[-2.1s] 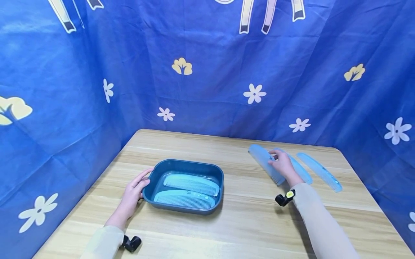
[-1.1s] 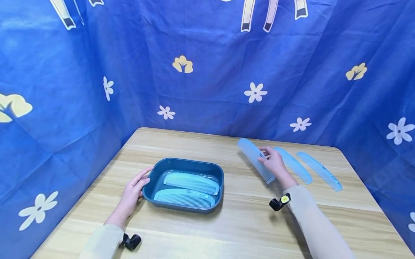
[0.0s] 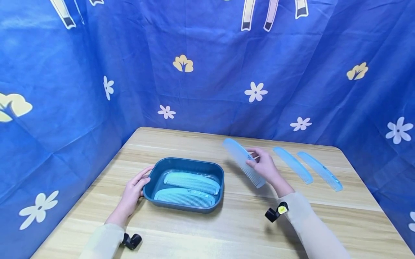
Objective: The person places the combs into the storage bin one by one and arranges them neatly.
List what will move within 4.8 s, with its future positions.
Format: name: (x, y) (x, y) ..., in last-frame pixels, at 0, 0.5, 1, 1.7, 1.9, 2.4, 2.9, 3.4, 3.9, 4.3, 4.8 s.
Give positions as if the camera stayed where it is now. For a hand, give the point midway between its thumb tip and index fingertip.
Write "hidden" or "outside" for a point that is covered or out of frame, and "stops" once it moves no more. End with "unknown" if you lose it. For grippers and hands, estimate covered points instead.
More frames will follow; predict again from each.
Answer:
light blue plastic comb: (244, 161) (237, 163) (227, 164) (208, 161) (201, 164) (193, 172) (189, 179) (186, 191) (185, 196) stops
right hand: (236, 156) (228, 159) (218, 159) (199, 157) (194, 159) (185, 168) (182, 175) (178, 184) (178, 186) (180, 182) (187, 174)

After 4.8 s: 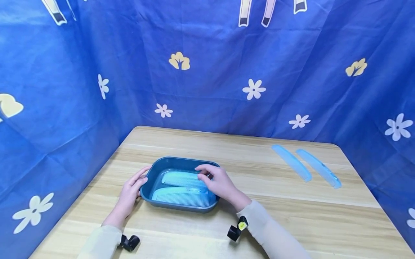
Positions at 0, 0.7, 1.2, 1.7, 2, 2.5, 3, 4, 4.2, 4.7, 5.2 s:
right hand: (185, 174) (200, 168) (216, 166) (231, 165) (240, 164) (254, 163) (264, 163) (285, 162) stops

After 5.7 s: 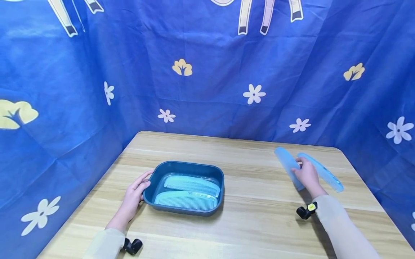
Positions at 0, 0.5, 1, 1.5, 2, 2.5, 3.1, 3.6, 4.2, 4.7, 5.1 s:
light blue plastic comb: (290, 167) (284, 168) (276, 167) (269, 167) (261, 166) (254, 165) (245, 164) (234, 164) (220, 162) (206, 162) (199, 161)
right hand: (284, 164) (280, 165) (272, 165) (264, 164) (256, 164) (249, 163) (239, 163) (230, 163) (215, 161) (202, 161) (195, 161)

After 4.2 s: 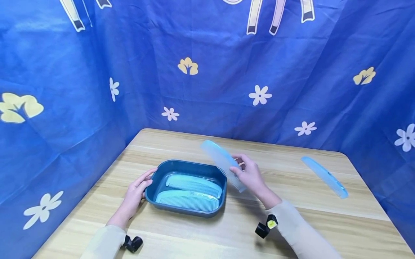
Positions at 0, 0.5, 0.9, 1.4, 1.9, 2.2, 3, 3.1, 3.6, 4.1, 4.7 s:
light blue plastic comb: (224, 164) (210, 163) (203, 162) (196, 172) (194, 177) (193, 182) stops
right hand: (219, 163) (206, 162) (198, 161) (190, 169) (188, 173) (187, 176) (188, 176) (187, 174) (189, 169) (199, 167) (215, 167)

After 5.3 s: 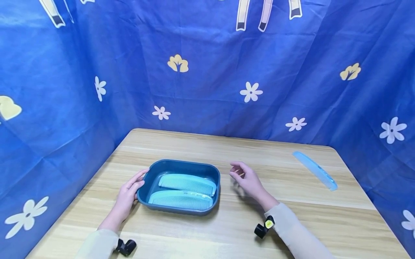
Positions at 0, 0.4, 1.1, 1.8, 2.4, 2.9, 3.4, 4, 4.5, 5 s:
right hand: (220, 169) (229, 169) (249, 166) (267, 164) (286, 162) (296, 165) (308, 165) (311, 167) (311, 169) (311, 172)

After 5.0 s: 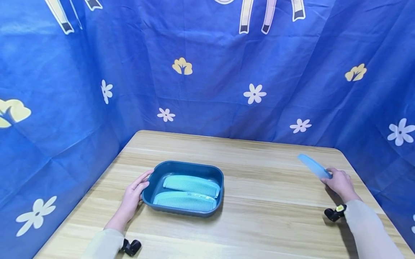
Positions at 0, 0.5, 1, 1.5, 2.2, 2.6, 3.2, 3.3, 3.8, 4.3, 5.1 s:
light blue plastic comb: (320, 171) (320, 171) (319, 172) (315, 170) (304, 168) (297, 167) (288, 166) (286, 166) (278, 167) (268, 167) (253, 167)
right hand: (316, 175) (316, 175) (315, 171) (313, 169) (304, 169) (297, 168) (287, 167) (285, 168) (277, 169) (268, 171) (254, 172)

